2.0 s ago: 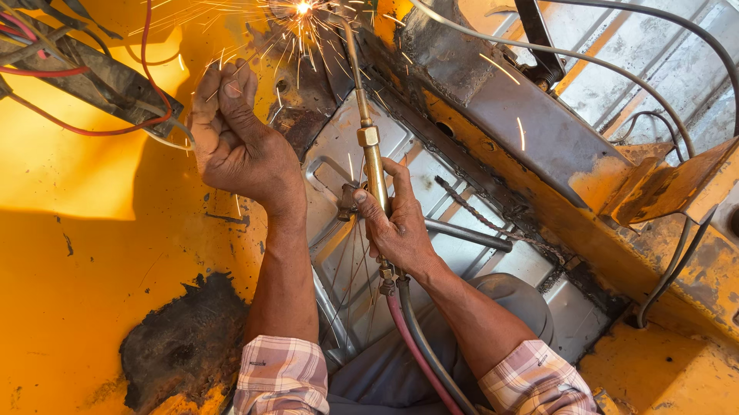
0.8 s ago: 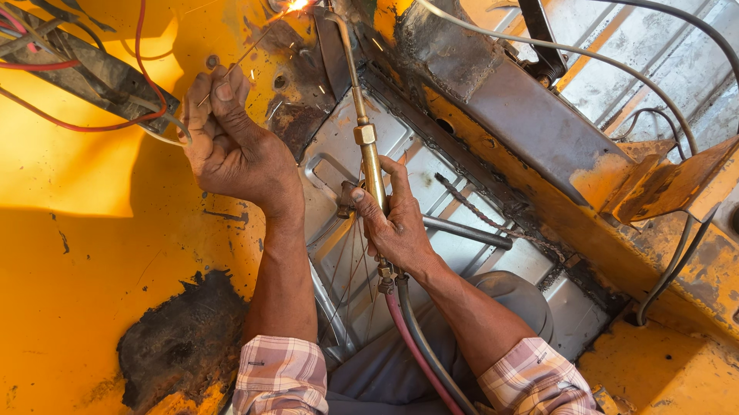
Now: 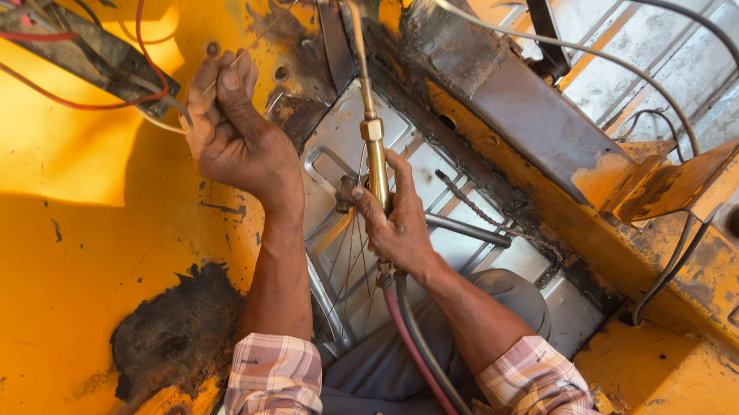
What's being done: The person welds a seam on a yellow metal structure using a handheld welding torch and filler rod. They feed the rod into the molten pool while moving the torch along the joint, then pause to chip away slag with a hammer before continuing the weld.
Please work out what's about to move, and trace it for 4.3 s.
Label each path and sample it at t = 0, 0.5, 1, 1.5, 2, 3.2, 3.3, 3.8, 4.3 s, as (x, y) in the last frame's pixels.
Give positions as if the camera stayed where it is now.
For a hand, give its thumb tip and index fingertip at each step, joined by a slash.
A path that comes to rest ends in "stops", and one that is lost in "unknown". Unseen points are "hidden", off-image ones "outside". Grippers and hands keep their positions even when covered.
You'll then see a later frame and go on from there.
short copper filler rod: (231, 60) (224, 61) (229, 58) (236, 55) (292, 38) (302, 15) (302, 14) (297, 20) (298, 20)
left hand: (229, 82)/(216, 61) (216, 86)/(201, 64) (217, 86)/(202, 66) (218, 86)/(204, 66) (271, 62)/(257, 42) stops
right hand: (353, 194)/(374, 152) (357, 195)/(371, 148) (359, 194)/(375, 147) (360, 192)/(375, 148) (372, 186)/(399, 147) (366, 187)/(390, 143) stops

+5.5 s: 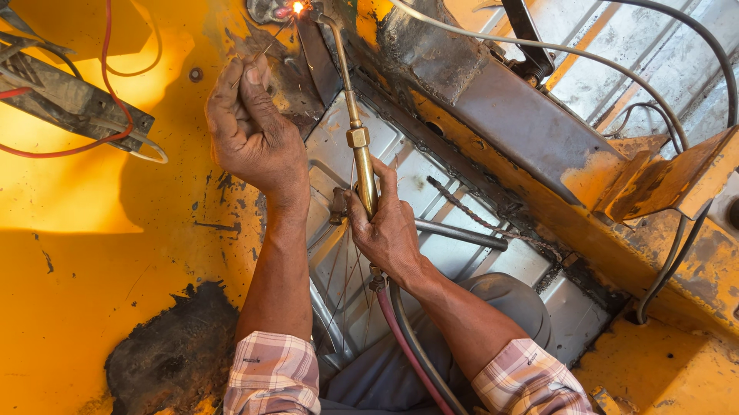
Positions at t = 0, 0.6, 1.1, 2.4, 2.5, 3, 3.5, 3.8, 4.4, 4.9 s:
brass welding torch: (364, 165) (364, 164) (365, 164) (363, 169) (363, 168) (362, 168) (362, 167) (362, 175) (385, 299) (303, 247)
short copper filler rod: (271, 43) (275, 41) (275, 43) (257, 60) (259, 59) (263, 56) (265, 66) (249, 120) (223, 269) (225, 160)
left hand: (256, 83)/(241, 66) (259, 87)/(247, 69) (259, 86)/(250, 70) (251, 93)/(240, 78) (253, 95)/(241, 77) (253, 96)/(243, 79) (261, 95)/(250, 80) (238, 151)/(217, 144) (218, 296)/(204, 288) (237, 187)/(228, 187)
right hand: (350, 199)/(369, 159) (352, 198)/(371, 157) (352, 197)/(374, 157) (352, 200)/(374, 158) (352, 201)/(375, 158) (353, 201)/(373, 158) (353, 199)/(373, 157) (347, 209)/(369, 171) (405, 330)/(392, 272) (315, 285)/(323, 214)

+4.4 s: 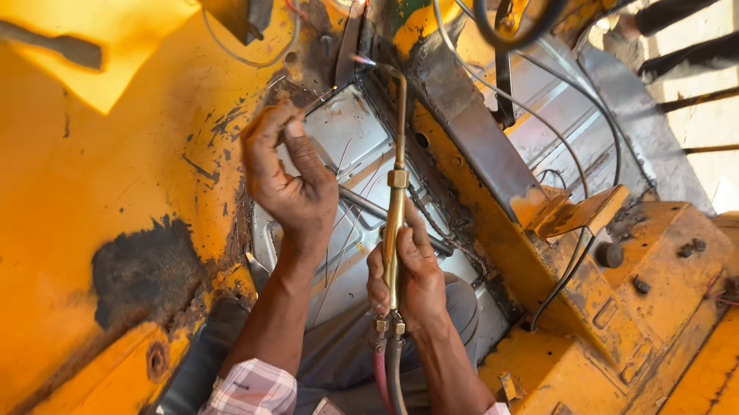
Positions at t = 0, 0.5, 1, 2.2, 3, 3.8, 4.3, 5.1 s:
brass welding torch: (396, 207) (376, 122) (401, 113) (374, 114) stops
short copper filler rod: (318, 99) (326, 33) (337, 35) (347, 31) (344, 32) stops
left hand: (295, 123)/(291, 107) (318, 62)/(311, 57) (336, 66)/(325, 68) (341, 72)/(336, 67) (339, 70)/(330, 65) stops
right hand: (412, 230)/(404, 193) (383, 149)/(396, 109) (408, 137)/(409, 105) (366, 141)/(395, 107) (367, 138)/(389, 106) stops

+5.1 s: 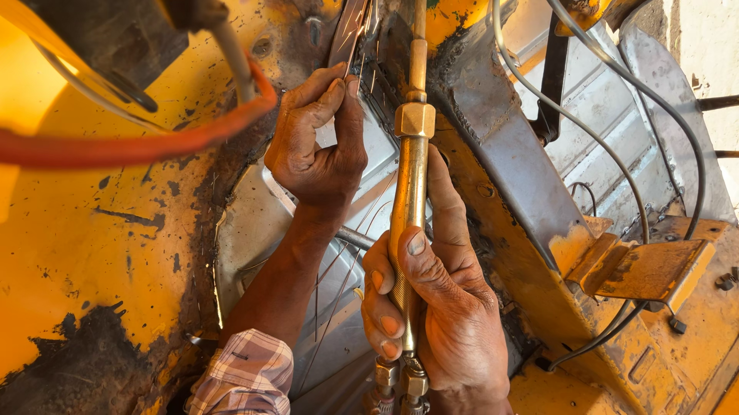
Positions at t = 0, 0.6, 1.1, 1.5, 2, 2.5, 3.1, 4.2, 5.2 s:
brass welding torch: (411, 179) (416, 180) (415, 181) (415, 180) (413, 180) (413, 180) (417, 179) (429, 188) (421, 185)
short copper filler rod: (357, 38) (356, 43) (359, 43) (359, 41) (359, 41) (354, 42) (357, 41) (369, 37) (364, 19)
left hand: (356, 88)/(343, 89) (354, 88)/(344, 90) (357, 90)/(346, 93) (358, 91)/(347, 93) (358, 87)/(347, 90) (353, 83)/(343, 89) (356, 83)/(346, 89) (361, 80)/(356, 84) (351, 65)/(343, 62)
right hand: (417, 233)/(433, 155) (419, 233)/(436, 155) (420, 234)/(437, 160) (421, 231)/(434, 155) (421, 231)/(428, 158) (422, 231)/(430, 158) (428, 230)/(434, 157) (442, 243)/(448, 167) (429, 235)/(439, 163)

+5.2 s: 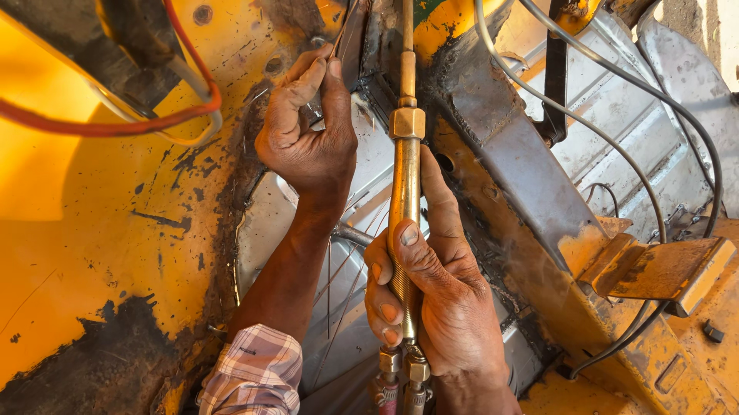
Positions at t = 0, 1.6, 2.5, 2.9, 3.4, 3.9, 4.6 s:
brass welding torch: (406, 179) (467, 162) outside outside (542, 394) outside (626, 363)
left hand: (336, 72)/(327, 70) (343, 124)/(326, 108) (289, 276)/(273, 267) (279, 278)/(266, 270) (280, 257)/(268, 248) (313, 232)/(303, 222) (313, 257)/(303, 246)
right hand: (412, 226)/(428, 156) (527, 281)/(508, 207) outside outside/(481, 374) outside/(549, 353) outside/(588, 399) (566, 403)/(583, 349)

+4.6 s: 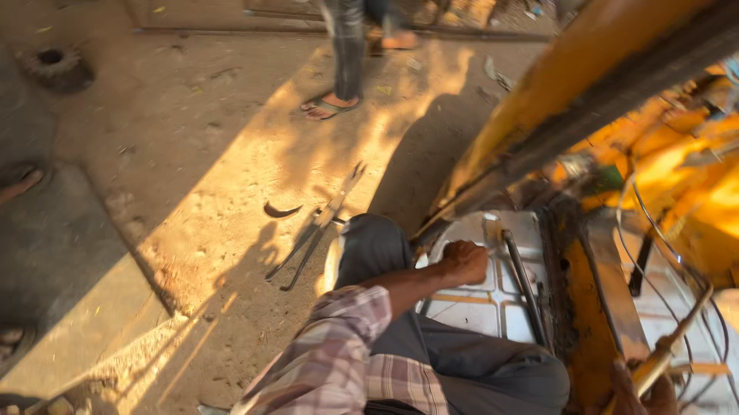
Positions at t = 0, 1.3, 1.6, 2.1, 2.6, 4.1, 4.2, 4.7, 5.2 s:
brass welding torch: (656, 360) (566, 299) (550, 292) (550, 293) (547, 293) (570, 290) (586, 267) (597, 256) (587, 255)
left hand: (455, 298)/(448, 293) (496, 228)/(496, 224) (493, 224)/(491, 223) (497, 230)/(495, 228) (497, 231)/(495, 231) (495, 227)/(494, 225) (496, 227)/(494, 222) (501, 229)/(501, 227) (507, 231)/(504, 230)
right hand: (620, 372)/(634, 366) (548, 307)/(557, 326) (531, 300)/(538, 321) (531, 300)/(537, 325) (529, 301)/(530, 320) (547, 303)/(570, 317) (572, 281)/(586, 285) (578, 279)/(600, 282) (578, 282)/(597, 277)

